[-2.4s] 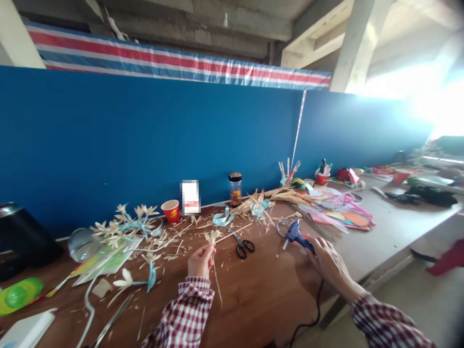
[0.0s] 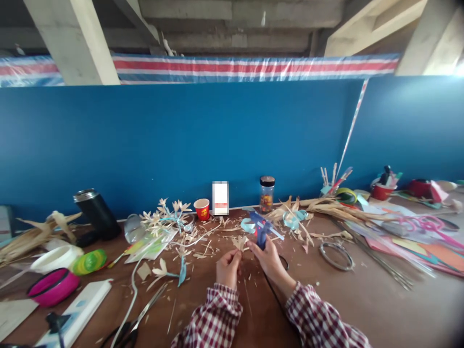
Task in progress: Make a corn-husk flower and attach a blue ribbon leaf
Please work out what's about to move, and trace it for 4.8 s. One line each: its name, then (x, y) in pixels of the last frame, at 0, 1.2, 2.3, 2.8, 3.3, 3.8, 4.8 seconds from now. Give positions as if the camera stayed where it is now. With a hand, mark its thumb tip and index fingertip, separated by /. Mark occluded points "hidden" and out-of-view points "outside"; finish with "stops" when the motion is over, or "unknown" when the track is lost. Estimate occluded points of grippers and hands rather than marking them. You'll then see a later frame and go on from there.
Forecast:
corn-husk flower on a thin stem: (240, 245) (248, 247) stops
left hand: (242, 249)/(243, 253) (249, 255)/(250, 255) (254, 257)/(252, 256) (255, 256)/(252, 263) (260, 260)/(255, 263) (259, 260)/(255, 263) (254, 259)/(253, 266)
right hand: (249, 243)/(253, 240) (253, 242)/(258, 242) (254, 244)/(260, 242) stops

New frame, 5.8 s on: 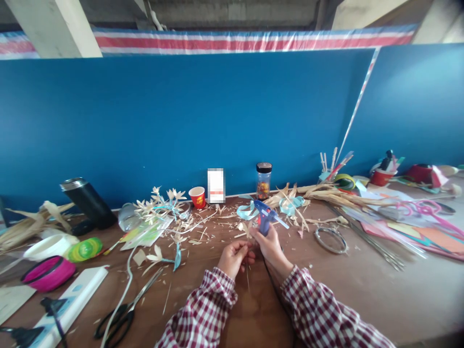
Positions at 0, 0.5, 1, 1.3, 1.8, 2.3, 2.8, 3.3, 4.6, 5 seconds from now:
left hand: (250, 243)/(250, 245) (250, 244)/(251, 247) (248, 244)/(250, 249) (248, 244)/(248, 248) (247, 243)/(248, 247) (248, 242)/(249, 243) (246, 243)/(249, 243) (248, 252)/(252, 249) (253, 248)/(254, 249) (250, 246)/(252, 247)

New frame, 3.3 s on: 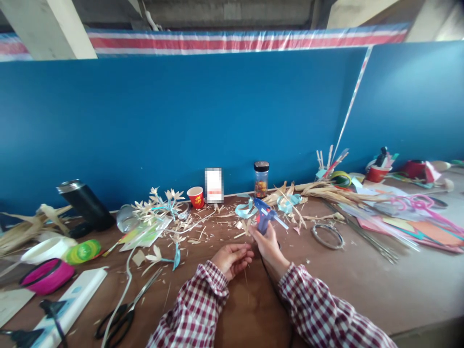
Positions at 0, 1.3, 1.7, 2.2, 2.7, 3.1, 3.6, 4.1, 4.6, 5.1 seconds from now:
corn-husk flower on a thin stem: (247, 229) (245, 230) (245, 231) (245, 230) (246, 230) (245, 229) (242, 231) (241, 230) (239, 233) (261, 248)
left hand: (247, 250)/(250, 247) (251, 246)/(252, 247) (248, 244)/(250, 245) (248, 243)/(250, 245) (248, 243)/(251, 248) (248, 244)/(248, 250) (247, 244)/(246, 250) (244, 240)/(245, 244) (241, 237)/(239, 238) (251, 258)/(255, 250)

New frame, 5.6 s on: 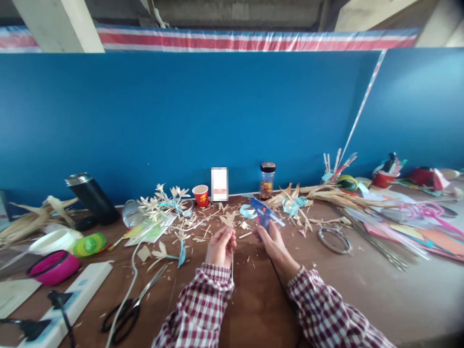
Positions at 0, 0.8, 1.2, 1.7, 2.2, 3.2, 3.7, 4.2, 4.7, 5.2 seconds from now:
blue hot glue gun: (265, 214) (268, 223) (263, 228) (261, 230) (259, 233) stops
right hand: (258, 225)/(258, 227) (275, 227)/(268, 243) (268, 232)/(264, 252) (265, 234)/(255, 244) (262, 237)/(253, 246) (261, 237)/(254, 245) (261, 239)/(255, 246) stops

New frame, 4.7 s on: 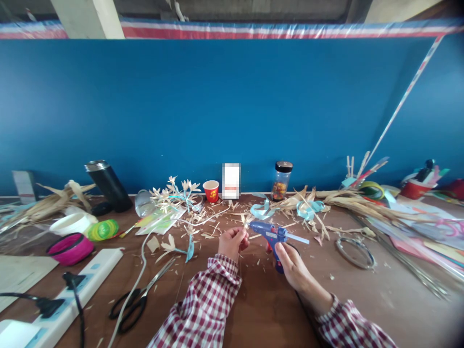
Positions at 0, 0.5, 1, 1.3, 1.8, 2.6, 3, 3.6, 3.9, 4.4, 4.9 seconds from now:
blue hot glue gun: (273, 238) (274, 237) (273, 237) (273, 237) (275, 236) (273, 237) (273, 237) (274, 237) (275, 236) (304, 228) (361, 252)
right hand: (275, 243)/(269, 251) (276, 243)/(270, 253) (275, 243)/(269, 253) (276, 243)/(271, 253) (277, 242)/(270, 251) (276, 243)/(268, 251) (275, 243)/(267, 250) (276, 243)/(268, 251) (277, 242)/(269, 249) (306, 244)/(309, 230) (372, 263)/(371, 253)

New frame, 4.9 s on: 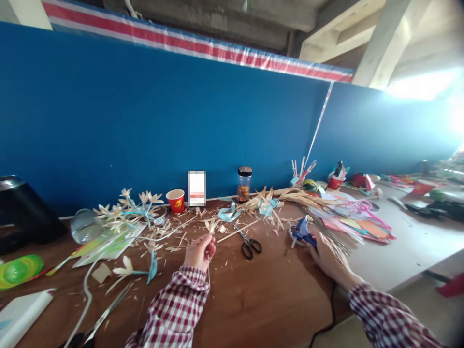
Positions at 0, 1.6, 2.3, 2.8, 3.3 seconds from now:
right hand: (310, 242)/(310, 234) (218, 235)/(219, 240) (191, 265)/(189, 274) (169, 249)/(166, 259) (170, 232)/(169, 237)

